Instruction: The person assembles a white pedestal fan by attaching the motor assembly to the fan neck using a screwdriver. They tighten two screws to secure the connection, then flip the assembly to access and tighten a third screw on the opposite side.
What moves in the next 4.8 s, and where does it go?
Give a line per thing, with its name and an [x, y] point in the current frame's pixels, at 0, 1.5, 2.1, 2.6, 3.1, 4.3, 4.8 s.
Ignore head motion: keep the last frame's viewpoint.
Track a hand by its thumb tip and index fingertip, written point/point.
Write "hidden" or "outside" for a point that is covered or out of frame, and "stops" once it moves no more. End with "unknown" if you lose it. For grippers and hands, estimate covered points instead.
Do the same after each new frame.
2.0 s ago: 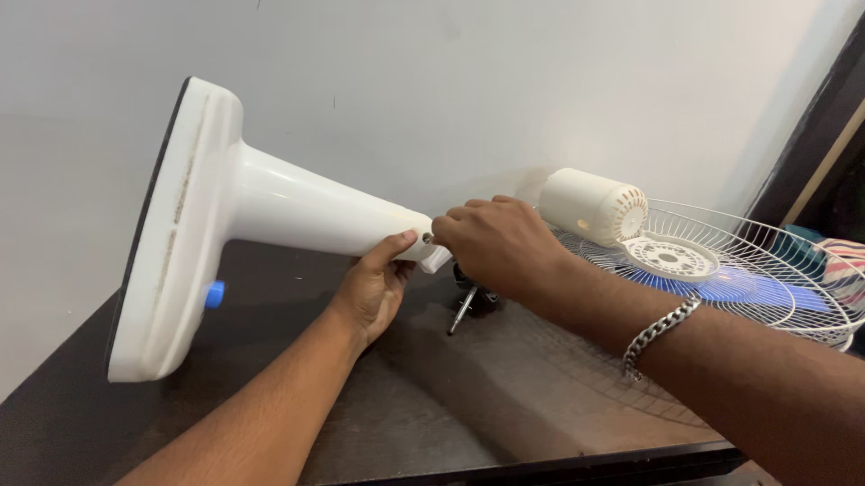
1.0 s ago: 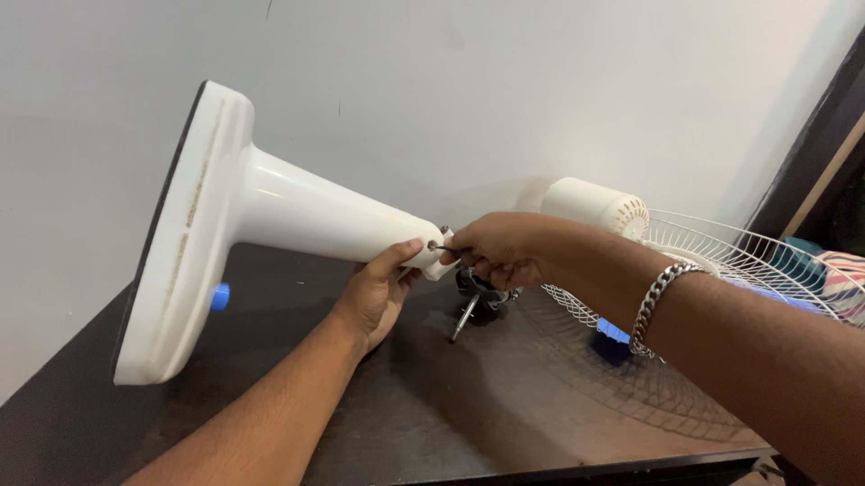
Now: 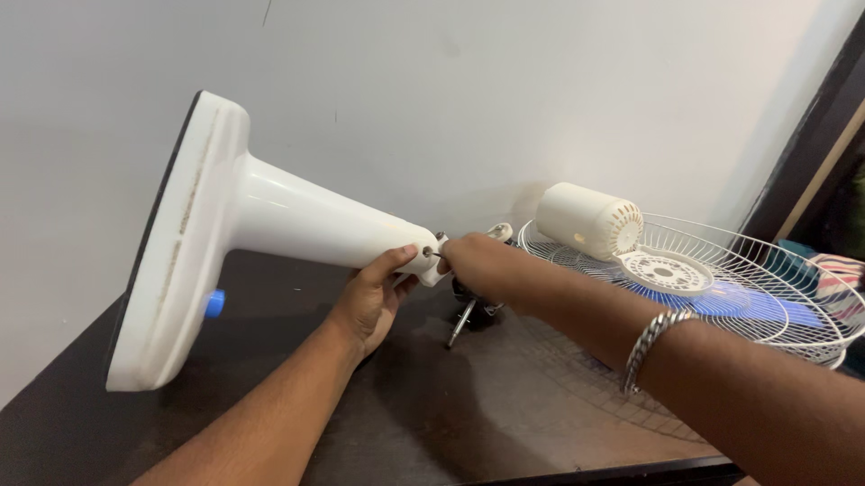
right hand: [451, 256]/[440, 277] [441, 250]/[433, 264] [437, 232]/[436, 268] [446, 252]/[438, 263] [455, 259]/[452, 259] [456, 260]/[438, 268] [440, 250]/[436, 263]

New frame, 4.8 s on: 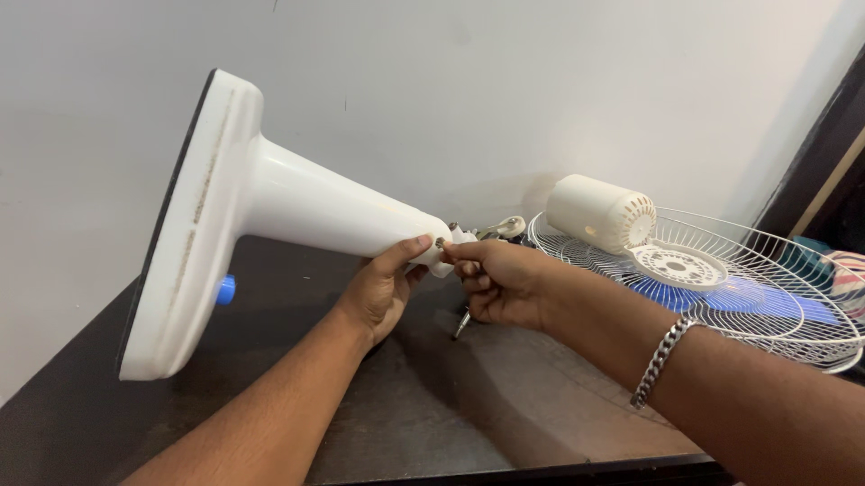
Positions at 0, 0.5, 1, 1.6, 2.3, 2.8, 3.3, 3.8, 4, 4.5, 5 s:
right hand: [449, 243]/[444, 255] [457, 251]/[439, 264] [452, 251]/[430, 267] [458, 256]/[473, 268] [459, 241]/[455, 252] [466, 261]/[468, 254] [449, 246]/[443, 257] [464, 256]/[458, 246] [450, 239]/[459, 248] [452, 245]/[450, 246] [448, 232]/[457, 247]

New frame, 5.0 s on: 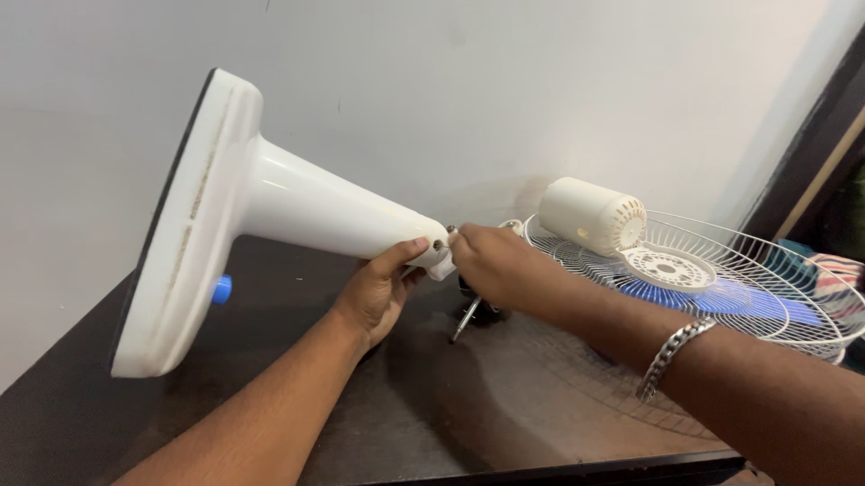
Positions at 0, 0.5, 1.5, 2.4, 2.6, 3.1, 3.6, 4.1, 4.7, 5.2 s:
white fan stand with base: [250, 204] [250, 205] [240, 208] [221, 211] [220, 211] [224, 208] [232, 212] [233, 213] stops
small blue screwdriver: hidden hidden hidden [469, 270] [462, 273] [459, 279] [435, 271] [439, 254] stops
left hand: [421, 242]/[426, 228] [422, 239]/[426, 228] [419, 241]/[422, 227] [386, 224]/[394, 223] [389, 226]/[393, 222] [390, 225]/[386, 216] [402, 230]/[404, 221] [405, 237]/[407, 226] [410, 239]/[412, 229] [414, 240]/[416, 230]
right hand: [444, 236]/[452, 250] [451, 250]/[466, 250] [463, 257]/[463, 251] [479, 286]/[473, 269] [467, 288]/[473, 277] [466, 289]/[477, 290] [449, 283]/[446, 287] [451, 262]/[444, 267] [450, 257]/[436, 278] [452, 258]/[441, 277]

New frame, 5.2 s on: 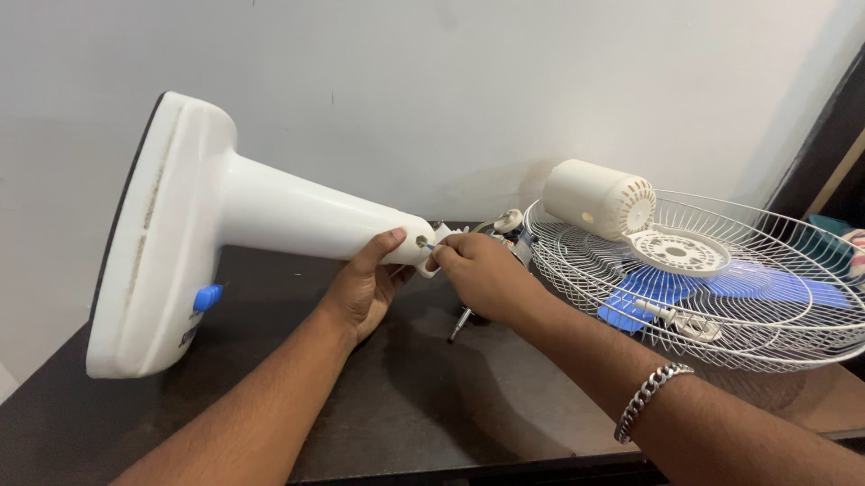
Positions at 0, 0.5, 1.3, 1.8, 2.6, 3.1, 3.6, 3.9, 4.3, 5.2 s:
right hand: [441, 251]/[433, 270] [444, 257]/[433, 271] [438, 240]/[457, 260] [437, 244]/[424, 252] [450, 268]/[449, 243] [438, 239]/[437, 253] [437, 252]/[452, 234] [431, 232]/[444, 239] [433, 241]/[431, 263] [441, 245]/[440, 265]

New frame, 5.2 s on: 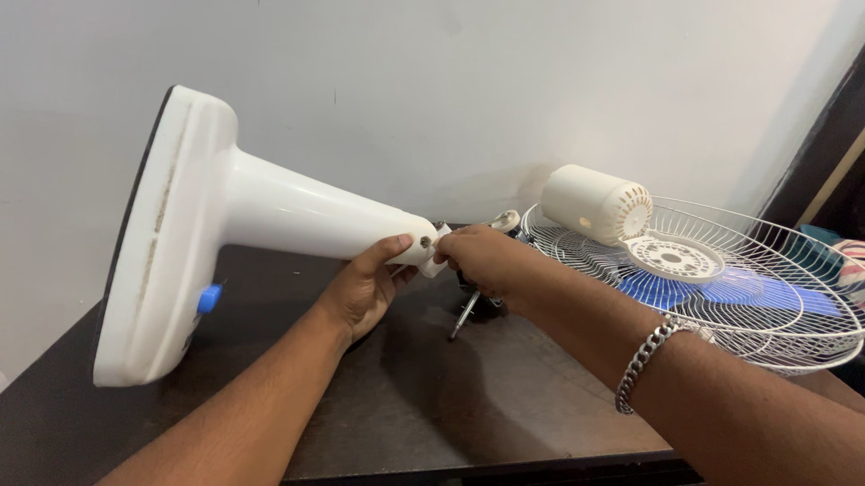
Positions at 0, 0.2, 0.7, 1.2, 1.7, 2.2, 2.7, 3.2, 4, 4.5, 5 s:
small blue screwdriver: [434, 246] [435, 246] [437, 247] [439, 247] [439, 248] [438, 256] [436, 265] hidden hidden [473, 303] [477, 301]
left hand: [405, 239]/[414, 227] [405, 239]/[416, 228] [404, 239]/[414, 227] [406, 240]/[420, 229] [406, 239]/[421, 231] [405, 239]/[416, 229] [411, 238]/[424, 236] [409, 240]/[419, 231] [406, 237]/[419, 229] [363, 219]/[395, 222] [386, 227]/[396, 225]
right hand: [441, 245]/[440, 266] [437, 245]/[442, 251] [452, 245]/[454, 250] [441, 242]/[454, 253] [425, 241]/[433, 251] [428, 256]/[446, 256] [424, 240]/[428, 265] [436, 253]/[445, 250] [433, 263]/[439, 272] [484, 314]/[473, 309] [483, 304]/[470, 295]

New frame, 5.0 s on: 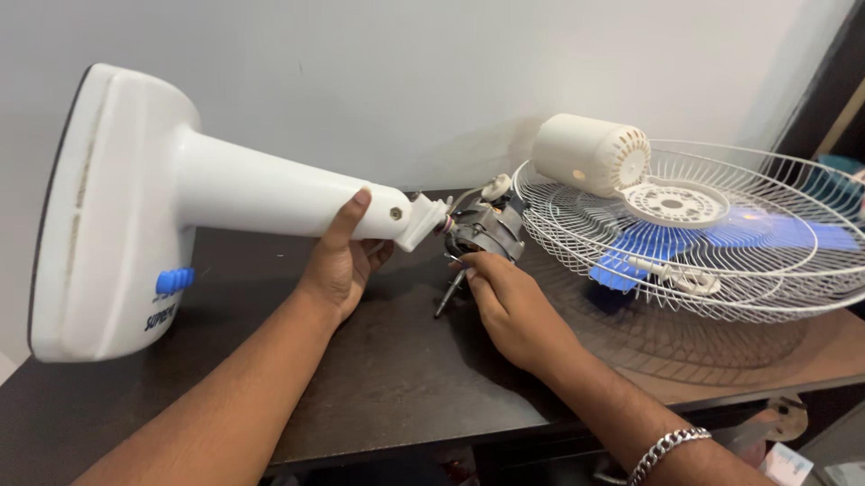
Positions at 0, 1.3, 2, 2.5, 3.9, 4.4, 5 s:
small blue screwdriver: [466, 269] [436, 295] [435, 288] [439, 272] hidden hidden hidden
right hand: [473, 271]/[460, 263] [448, 308]/[438, 292] [443, 302]/[447, 300] [445, 286]/[447, 293] [420, 211]/[428, 222] [413, 194]/[429, 212] [413, 221]/[412, 202]

